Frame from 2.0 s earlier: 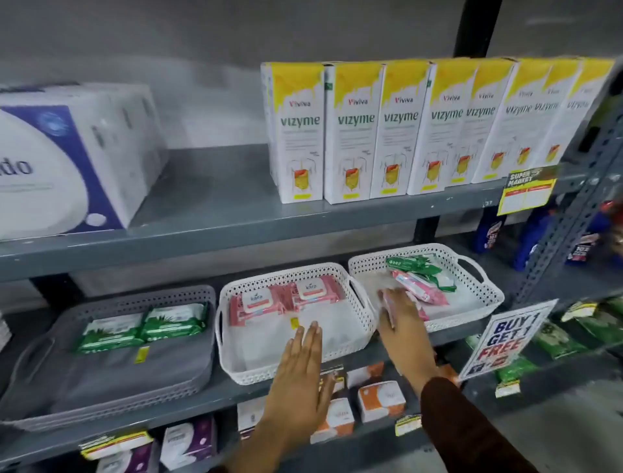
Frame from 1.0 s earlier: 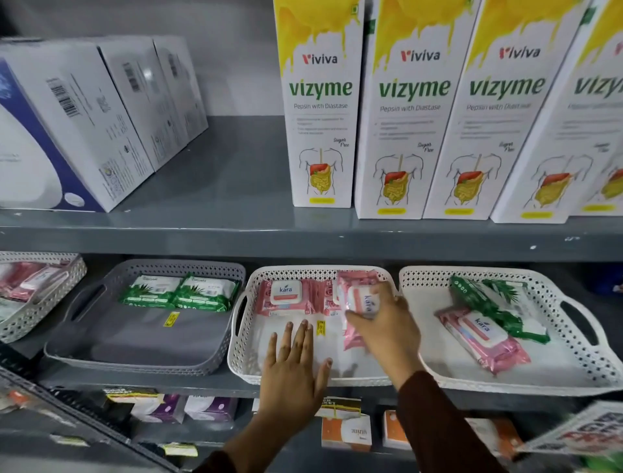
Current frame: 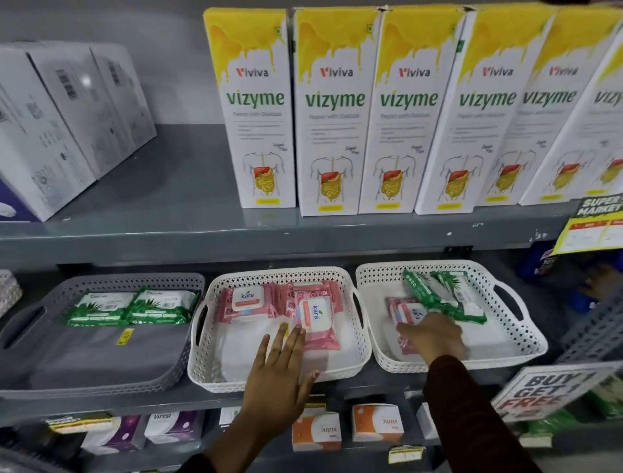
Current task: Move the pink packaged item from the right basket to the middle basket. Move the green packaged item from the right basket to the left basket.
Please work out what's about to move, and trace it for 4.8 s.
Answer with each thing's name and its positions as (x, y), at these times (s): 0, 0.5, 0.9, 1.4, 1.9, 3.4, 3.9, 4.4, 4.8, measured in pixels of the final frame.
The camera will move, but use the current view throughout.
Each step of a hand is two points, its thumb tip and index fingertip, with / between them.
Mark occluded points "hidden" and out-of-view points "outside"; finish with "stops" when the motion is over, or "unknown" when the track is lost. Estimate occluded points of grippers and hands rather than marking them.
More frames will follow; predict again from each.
pink Kara wipes pack: (413, 320) (320, 285) (245, 321) (253, 329) stops
green wipes pack: (428, 293) (428, 293) (428, 293) (428, 293) (415, 295) (141, 323) (149, 331) stops
left hand: (313, 371)/(299, 335) (236, 369)/(223, 332) (234, 368)/(219, 331) (291, 371)/(275, 336) (333, 366)/(320, 337) (100, 408)/(92, 373) (158, 397)/(154, 374) (201, 378)/(179, 363) (208, 378)/(181, 357)
right hand: (394, 326)/(414, 339) (312, 305)/(326, 305) (237, 345)/(260, 323) (352, 299)/(354, 294) (409, 320)/(419, 304) (148, 352)/(148, 329) (234, 303)/(238, 289) (420, 311)/(444, 297) (448, 312)/(454, 296)

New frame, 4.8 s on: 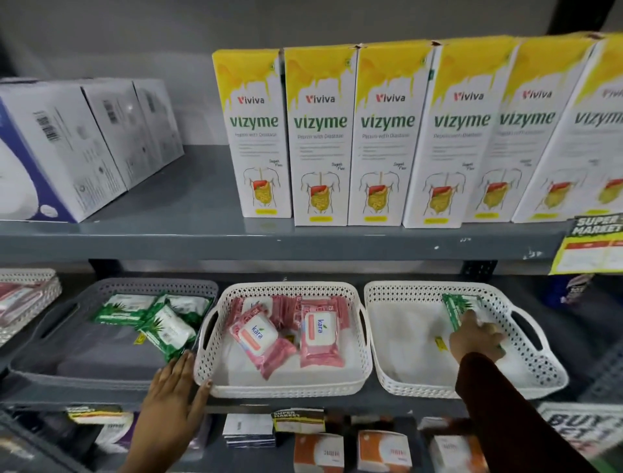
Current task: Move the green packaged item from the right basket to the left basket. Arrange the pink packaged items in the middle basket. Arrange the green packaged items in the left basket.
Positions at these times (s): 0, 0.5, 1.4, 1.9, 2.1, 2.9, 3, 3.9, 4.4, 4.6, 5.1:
pink Kara wipes pack: (319, 334) (319, 334) (319, 334) (319, 334) (315, 323) (312, 350) (309, 346) (308, 341) stops
pink Kara wipes pack: (261, 339) (261, 339) (261, 339) (261, 339) (261, 339) (255, 351) (256, 345) stops
green wipes pack: (167, 329) (167, 329) (167, 329) (167, 329) (167, 329) (167, 329) (167, 329) (161, 337) (160, 335) stops
green wipes pack: (468, 318) (413, 335) (111, 319) (113, 331) (113, 331) (113, 331) (113, 331) (113, 331) (113, 331) (116, 337) (110, 338)
left hand: (211, 380)/(189, 358) (196, 386)/(188, 364) (70, 392)/(79, 369) (121, 359)/(134, 354) (203, 360)/(214, 335) (248, 358)/(245, 337) (250, 351)/(248, 332) (141, 333)/(153, 326) (125, 344)/(142, 335) (97, 334)/(108, 317) (108, 313)/(113, 296)
right hand: (460, 337)/(468, 321) (406, 347)/(422, 347) (96, 343)/(107, 323) (181, 326)/(189, 312) (283, 335)/(290, 317) (326, 355)/(303, 337) (322, 352)/(299, 336) (141, 350)/(145, 337) (154, 357)/(160, 330) (155, 344)/(156, 319) (148, 324)/(156, 304)

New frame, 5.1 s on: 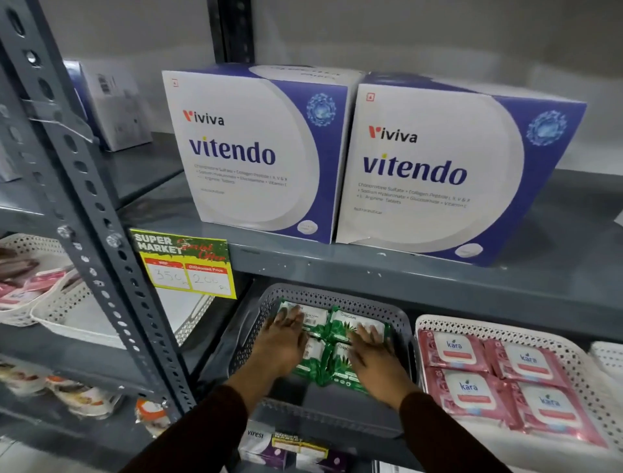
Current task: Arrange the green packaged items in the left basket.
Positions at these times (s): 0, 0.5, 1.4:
pink Kara wipes pack: (469, 395) (469, 395) (479, 404)
green wipes pack: (352, 366) (354, 367) (368, 373)
green wipes pack: (297, 354) (301, 355) (315, 359)
left hand: (308, 329)/(302, 308) (317, 328)/(306, 308) (484, 393)/(477, 357)
right hand: (351, 350)/(349, 325) (342, 333)/(351, 315) (547, 385)/(531, 346)

